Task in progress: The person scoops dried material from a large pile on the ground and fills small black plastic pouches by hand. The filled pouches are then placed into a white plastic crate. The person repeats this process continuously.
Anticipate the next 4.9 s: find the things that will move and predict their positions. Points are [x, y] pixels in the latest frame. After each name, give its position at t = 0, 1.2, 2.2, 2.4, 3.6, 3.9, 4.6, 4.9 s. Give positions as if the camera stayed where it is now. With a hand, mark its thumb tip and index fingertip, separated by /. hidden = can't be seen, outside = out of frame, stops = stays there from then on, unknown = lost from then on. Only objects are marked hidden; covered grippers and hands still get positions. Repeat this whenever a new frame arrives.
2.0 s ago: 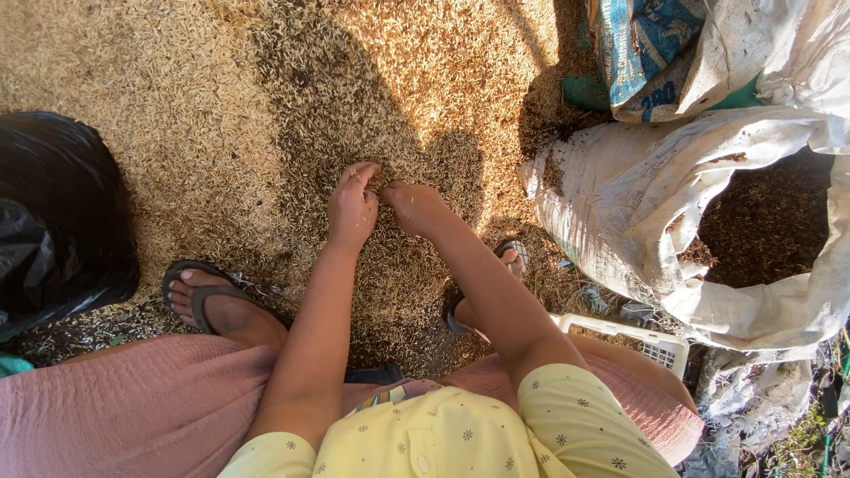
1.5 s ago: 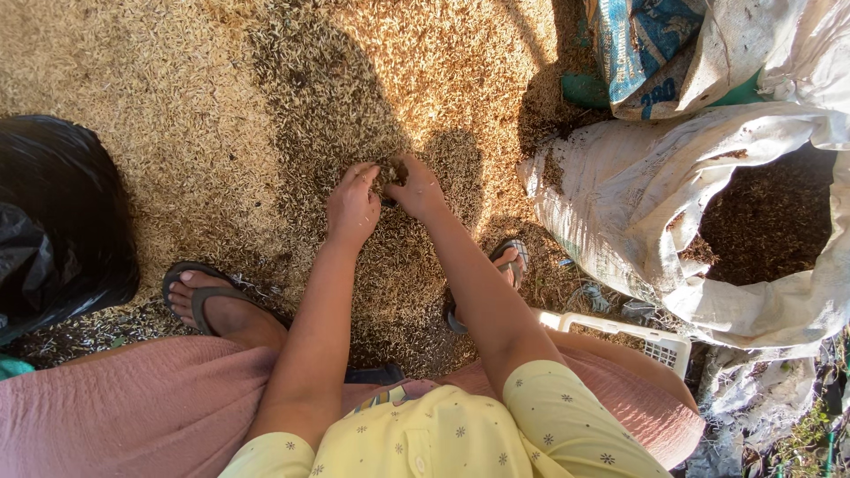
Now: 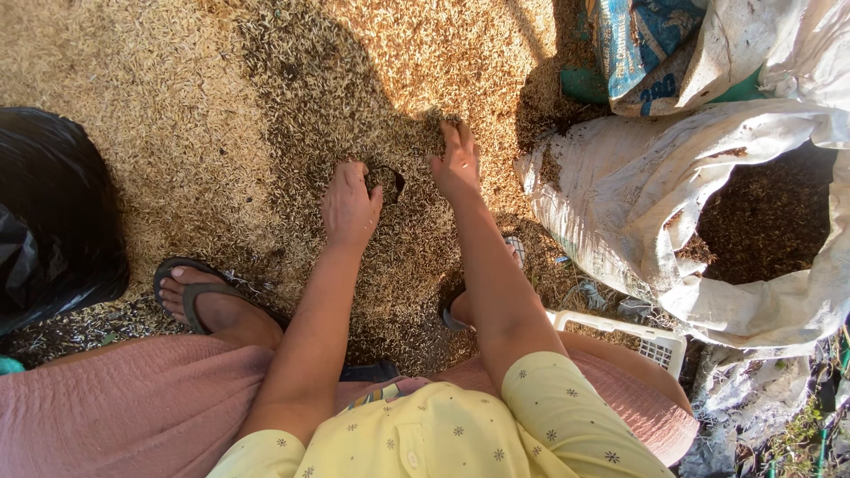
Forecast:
left hand: [376, 188]/[363, 174] [375, 184]/[366, 160] [365, 187]/[353, 174] [366, 191]/[356, 184] [365, 194]/[367, 173] [365, 199]/[365, 171] [362, 186]/[360, 181] [362, 195]/[345, 178]
right hand: [428, 158]/[437, 132] [400, 187]/[396, 181] [386, 197]/[384, 182] [390, 197]/[391, 183] [400, 173]/[397, 169] [385, 192]/[385, 183] [376, 185]/[381, 174] [382, 198]/[395, 173]

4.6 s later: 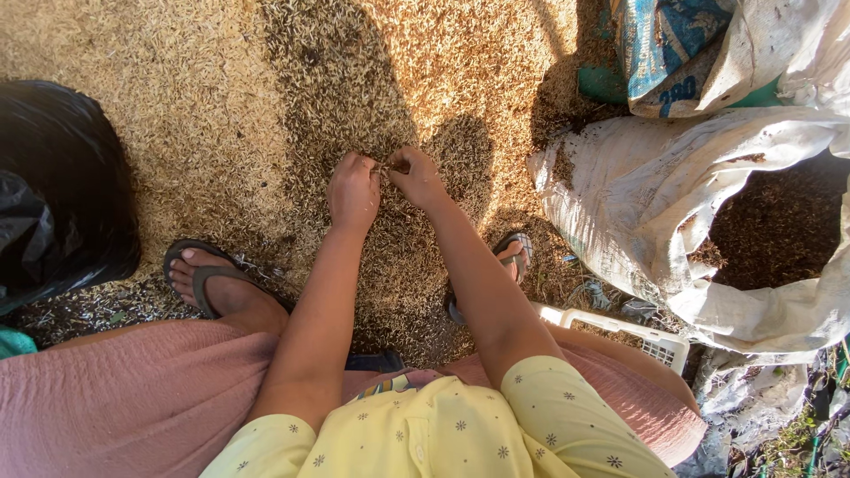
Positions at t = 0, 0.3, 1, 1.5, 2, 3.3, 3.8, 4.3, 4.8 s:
small black plastic pouch: [382, 177] [382, 182] [391, 176] [389, 177] [392, 178] [390, 195] [377, 175] [390, 182] [392, 182]
left hand: [374, 175]/[372, 170] [374, 185]/[357, 166] [382, 171]/[380, 162] [382, 168]/[381, 166] [382, 174]/[375, 168] [384, 189]/[371, 196] [376, 168]/[369, 167] [384, 173]/[374, 167] [378, 175]/[372, 169]
right hand: [387, 175]/[393, 164] [393, 187]/[407, 163] [404, 190]/[407, 158] [389, 187]/[388, 173] [442, 168]/[466, 141] [417, 162]/[422, 149] [660, 79]/[654, 62] [400, 186]/[400, 161] [397, 193]/[399, 166]

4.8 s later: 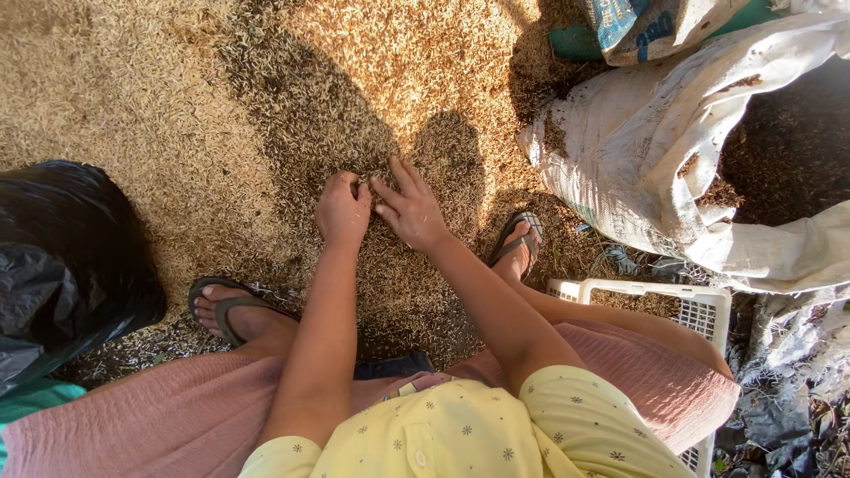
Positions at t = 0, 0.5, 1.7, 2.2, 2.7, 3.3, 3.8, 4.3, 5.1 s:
small black plastic pouch: [369, 193] [382, 187] [374, 189] [675, 167] [702, 366] [625, 321] [615, 341] hidden hidden
small black plastic pouch: outside outside outside outside outside outside outside outside [368, 178]
left hand: [361, 188]/[354, 183] [371, 194]/[360, 208] [361, 182]/[358, 169] [311, 128]/[270, 89] [248, 219]/[247, 207] [259, 243]/[252, 234] [300, 202]/[288, 202] outside [344, 204]/[347, 188]
right hand: [379, 202]/[377, 175] [378, 196]/[395, 160] [377, 188]/[389, 190] [679, 152]/[673, 151] [697, 371]/[690, 370] [620, 324]/[619, 329] [684, 355]/[666, 350] [681, 288]/[679, 291] [385, 245]/[361, 218]

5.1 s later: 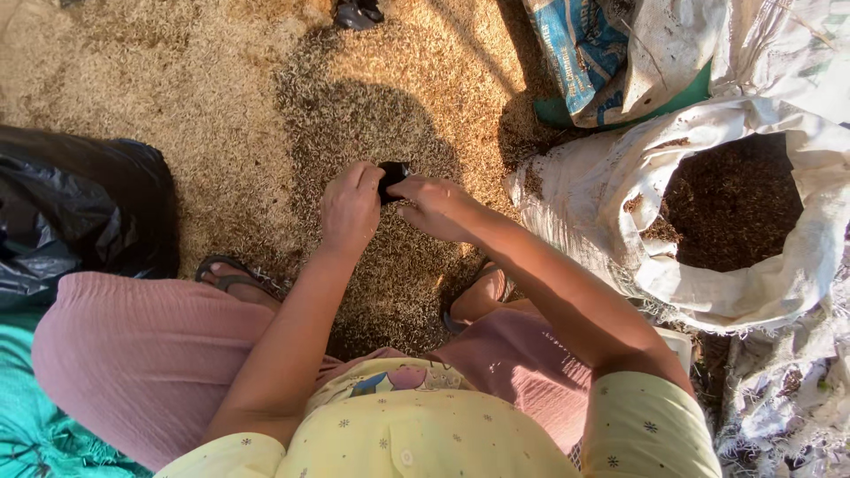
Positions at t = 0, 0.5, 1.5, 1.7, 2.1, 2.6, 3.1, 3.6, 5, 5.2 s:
small black plastic pouch: [390, 182] [395, 207] [328, 184] [356, 199] [379, 211] [390, 215] [389, 219] [394, 210] [389, 209] [389, 216]
left hand: [372, 187]/[376, 174] [377, 225]/[382, 212] [320, 164]/[315, 145] [345, 178]/[342, 164] [366, 195]/[364, 179] [373, 209]/[370, 183] [371, 204]/[367, 179] [376, 177]/[368, 168] [368, 180]/[361, 173] [368, 189]/[363, 185]
right hand: [398, 212]/[384, 189] [399, 243]/[394, 230] [374, 203]/[374, 181] [407, 161]/[416, 135] [406, 202]/[409, 181] [396, 169]/[397, 164] [387, 207]/[380, 198] [411, 192]/[418, 175] [389, 189]/[399, 179] [388, 201]/[400, 191]

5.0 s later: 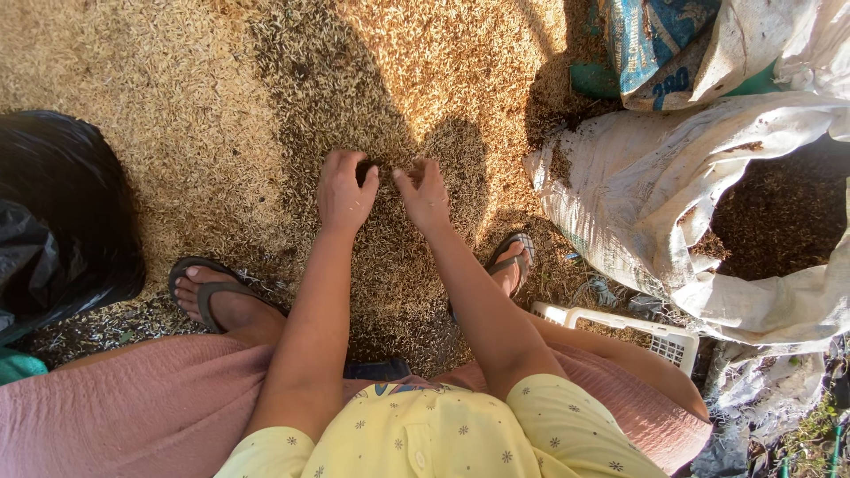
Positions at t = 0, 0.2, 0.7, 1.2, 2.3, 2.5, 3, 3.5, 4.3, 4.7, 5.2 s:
small black plastic pouch: [380, 177] [380, 185] [379, 180] [393, 177] [386, 205] [386, 203] [379, 207] [380, 188] [381, 185] [385, 193] [383, 195]
left hand: [370, 171]/[361, 161] [368, 179]/[361, 173] [373, 176]/[370, 168] [389, 171]/[388, 172] [378, 207]/[381, 201] [376, 207]/[378, 202] [371, 200]/[366, 193] [376, 189]/[370, 175] [374, 181]/[366, 178] [370, 195]/[361, 207] [373, 196]/[355, 176]
right hand: [394, 181]/[407, 167] [392, 195]/[406, 181] [383, 191]/[381, 182] [390, 190]/[391, 185] [408, 177]/[406, 167] [399, 195]/[400, 181] [394, 201]/[390, 197] [379, 187]/[388, 172] [388, 197]/[394, 178] [378, 203]/[395, 176] [394, 187]/[399, 179]

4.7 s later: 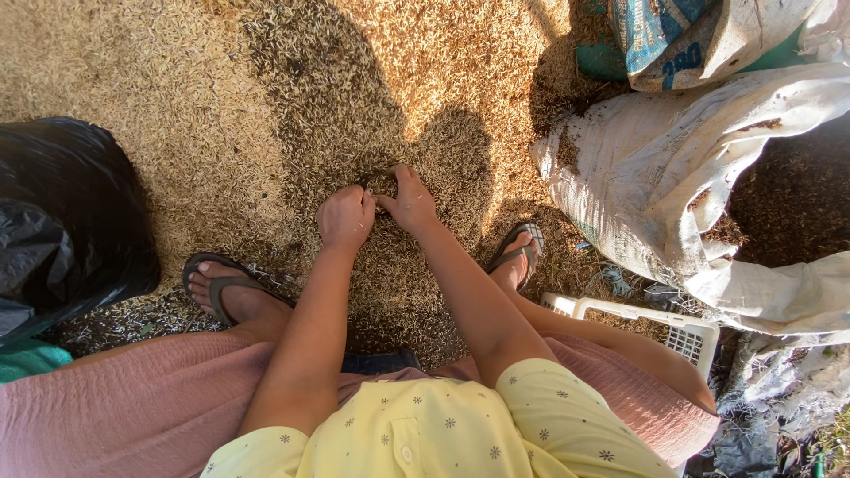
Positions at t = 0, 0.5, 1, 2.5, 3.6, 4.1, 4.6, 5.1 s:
small black plastic pouch: [381, 189] [379, 190] [378, 190] [581, 346] [587, 366] hidden hidden hidden
small black plastic pouch: hidden hidden hidden hidden hidden outside outside [535, 202]
left hand: [368, 191]/[360, 203] [371, 191]/[353, 172] [366, 187]/[360, 181] [258, 240]/[236, 211] [318, 176]/[300, 195] outside outside [467, 161]/[472, 155]
right hand: [377, 199]/[393, 171] [391, 182]/[398, 173] [387, 183]/[392, 176] [579, 350]/[574, 352] [618, 372]/[619, 379] unknown

